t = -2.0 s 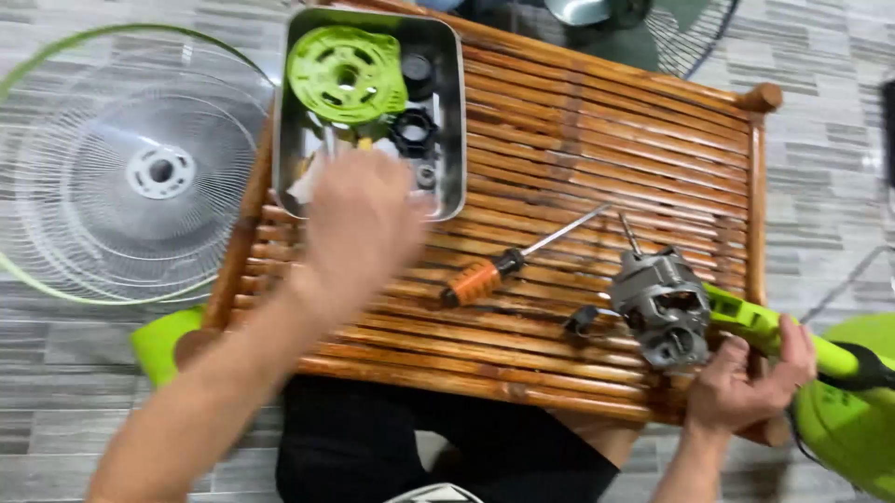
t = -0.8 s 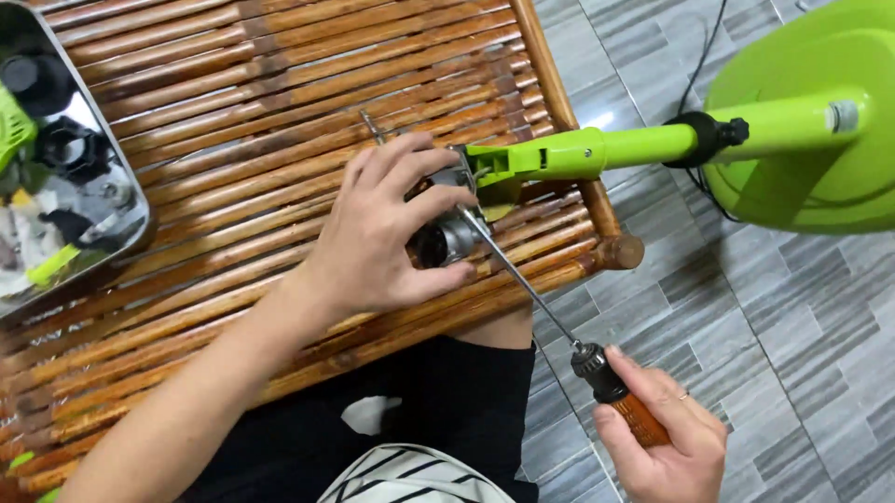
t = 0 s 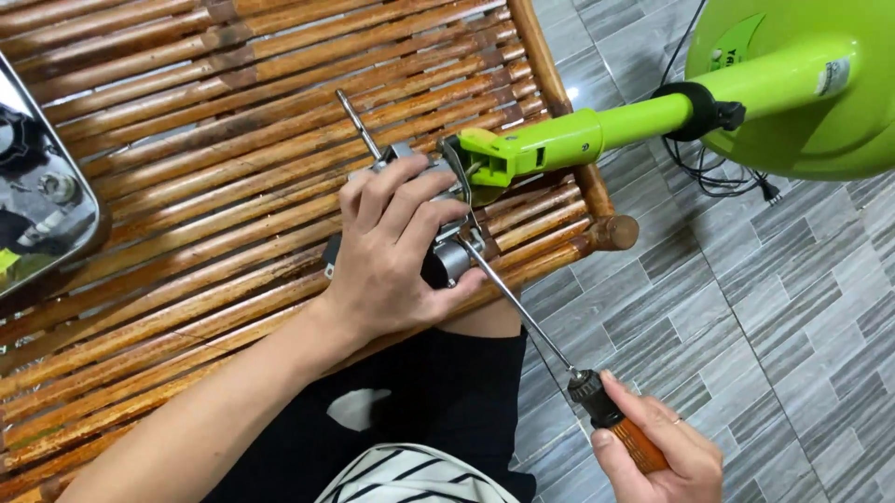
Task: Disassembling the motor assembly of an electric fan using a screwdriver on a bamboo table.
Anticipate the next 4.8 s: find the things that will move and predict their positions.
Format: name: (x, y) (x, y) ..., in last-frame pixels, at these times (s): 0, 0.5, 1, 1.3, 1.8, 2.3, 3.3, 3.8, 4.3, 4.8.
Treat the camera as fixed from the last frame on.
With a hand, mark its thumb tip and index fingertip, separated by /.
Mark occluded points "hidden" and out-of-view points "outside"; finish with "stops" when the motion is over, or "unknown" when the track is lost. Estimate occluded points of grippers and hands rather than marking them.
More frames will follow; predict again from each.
orange-handled screwdriver: (586, 387) (571, 398) (578, 386) (574, 389) (577, 392) (573, 386) (551, 421) (596, 418) (605, 420) (641, 413)
gray metal fan motor: (420, 217) (423, 212) (425, 212) (424, 213) (420, 215) (418, 214) (425, 241) (439, 242) (445, 243) (448, 253)
left hand: (480, 262)/(462, 207) (496, 267)/(464, 210) (494, 265)/(471, 213) (491, 267)/(474, 215) (499, 279)/(471, 212) (501, 278)/(471, 212) (443, 253)/(460, 244) (429, 260)/(480, 229) (451, 271)/(473, 228) (463, 281)/(469, 228)
right hand: (598, 444)/(610, 383) (579, 453)/(592, 400) (590, 444)/(603, 390) (586, 444)/(599, 388) (589, 444)/(604, 390) (584, 437)/(602, 384) (635, 441)/(584, 407) (651, 435)/(616, 409) (642, 443)/(617, 421) (648, 428)/(737, 363)

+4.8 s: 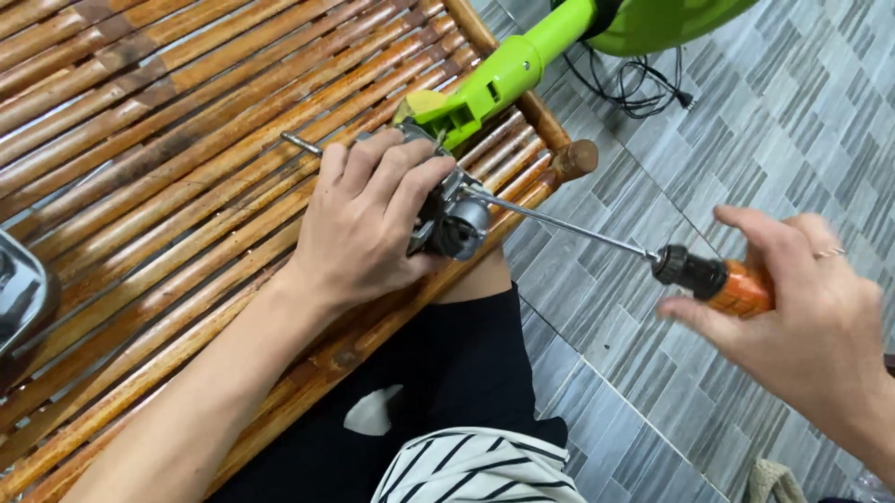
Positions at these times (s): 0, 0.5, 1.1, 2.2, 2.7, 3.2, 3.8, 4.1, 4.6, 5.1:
orange-handled screwdriver: (673, 265) (672, 269) (681, 256) (642, 252) (631, 256) (694, 274) (692, 288) (685, 291) (674, 288) (670, 279)
right hand: (671, 305)/(731, 209) (651, 319)/(724, 218) (715, 286)/(719, 219) (631, 252)/(642, 245) (599, 237)/(603, 246) (573, 218)/(581, 225) (560, 217)/(565, 223) (542, 221)/(566, 219) (530, 212)/(542, 213) (529, 188)/(508, 156)

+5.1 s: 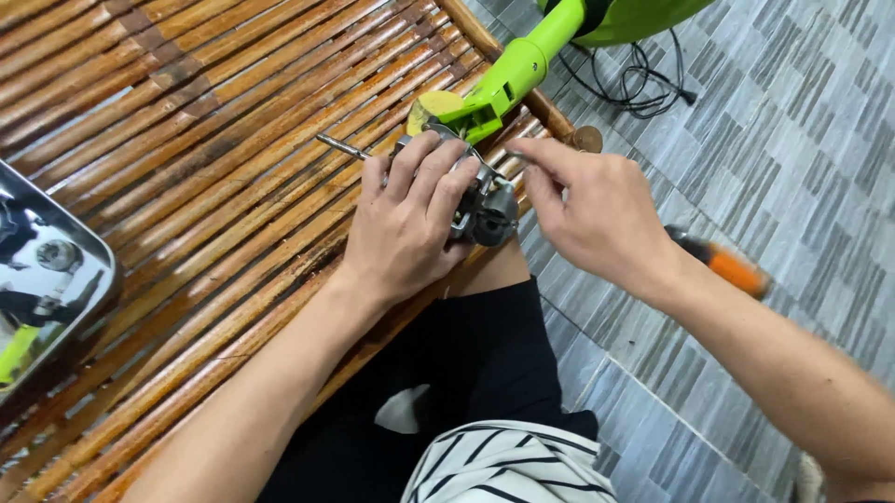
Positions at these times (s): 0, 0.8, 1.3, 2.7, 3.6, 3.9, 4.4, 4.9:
orange-handled screwdriver: (677, 239) (597, 291) (620, 295) hidden (472, 300) hidden hidden hidden
gray metal fan motor: (459, 189) (355, 230) (423, 190) (477, 178) (451, 183) (434, 200) (442, 208) (443, 215)
left hand: (471, 215)/(472, 155) (390, 253)/(376, 178) (427, 232)/(426, 168) (485, 217)/(499, 143) (447, 188)/(454, 136) (431, 243)/(446, 158) (463, 233)/(456, 167) (465, 239)/(464, 172)
right hand: (536, 172)/(515, 145) (574, 207)/(574, 213) (571, 234)/(572, 232) (548, 243)/(542, 254) (281, 105)/(267, 109) (577, 312)/(583, 366) (550, 372)/(527, 407) (550, 456)/(525, 425)

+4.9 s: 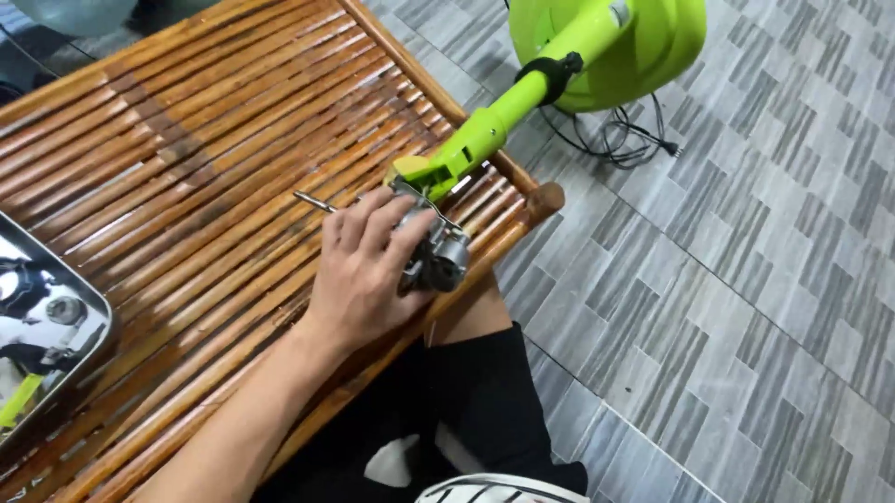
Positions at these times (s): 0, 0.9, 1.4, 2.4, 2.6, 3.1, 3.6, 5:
orange-handled screwdriver: hidden (603, 326) (603, 324) (613, 330) (612, 330) (622, 291) (632, 307) (629, 308)
left hand: (439, 263)/(430, 205) (457, 288)/(442, 213) (460, 288)/(441, 214) (430, 263)/(429, 209) (428, 265)/(429, 208) (424, 262)/(425, 201) (433, 249)/(428, 202) (446, 247)/(436, 201)
right hand: (536, 476)/(512, 445) (630, 360)/(607, 310) (627, 358)/(608, 310) (645, 352)/(612, 312) (643, 363)/(618, 308) (653, 304)/(646, 265) (665, 329)/(671, 313) (661, 312)/(642, 302)

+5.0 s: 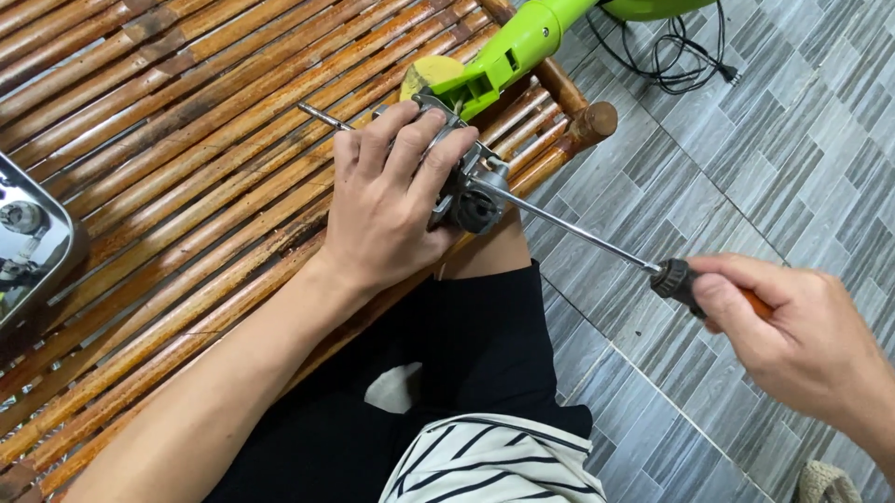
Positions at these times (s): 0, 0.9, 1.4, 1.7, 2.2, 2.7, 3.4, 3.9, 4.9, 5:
orange-handled screwdriver: (671, 279) (663, 288) (649, 287) (629, 256) (649, 259) (692, 275) (707, 285) (714, 287) (694, 302) (697, 298)
left hand: (470, 187)/(468, 125) (465, 189)/(474, 124) (458, 188)/(477, 128) (445, 188)/(475, 125) (443, 193)/(475, 124) (443, 194)/(475, 125) (458, 192)/(477, 126) (463, 190)/(477, 126) (458, 194)/(478, 128) (466, 194)/(478, 127)
right hand: (712, 288)/(687, 274) (674, 307)/(720, 277) (637, 281)/(663, 239) (630, 253)/(645, 266) (591, 239)/(624, 253) (611, 229)/(628, 238) (592, 225)/(609, 231) (586, 218)/(594, 224) (565, 222)/(575, 227) (567, 222)/(581, 227)

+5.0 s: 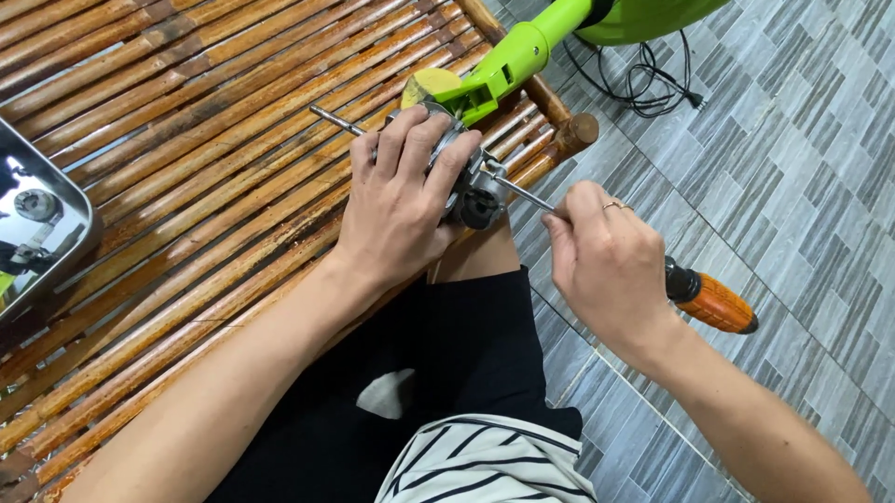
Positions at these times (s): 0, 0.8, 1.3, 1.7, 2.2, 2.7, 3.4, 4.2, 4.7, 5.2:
orange-handled screwdriver: (671, 278) (544, 288) (479, 367) (538, 260) (528, 249) (518, 246) (518, 259) (498, 155) (482, 69) (484, 19)
gray metal fan motor: (447, 165) (439, 175) (439, 179) (439, 179) (423, 185) (424, 183) (430, 191) (436, 219) (374, 133) (369, 113)
green fan stand with base: (590, 8) (590, 8) (590, 8) (590, 8) (590, 8) (590, 8) (590, 8) (556, 30) outside outside
small silver screw: hidden (504, 263) (432, 365) (7, 314) outside outside hidden hidden hidden hidden
left hand: (460, 192)/(473, 127) (455, 248)/(450, 155) (428, 374)/(433, 362) (30, 324)/(18, 321) outside outside outside (427, 314)/(406, 183) (419, 174)/(339, 72) (415, 160)/(349, 41)
right hand: (554, 214)/(567, 217) (531, 299)/(540, 295) (477, 378)/(483, 371) (500, 270)/(525, 221) (470, 254)/(486, 195) (462, 251)/(484, 194) (461, 261)/(479, 195) (468, 270)/(470, 193) (430, 153)/(388, 72) (495, 41)/(464, 45)

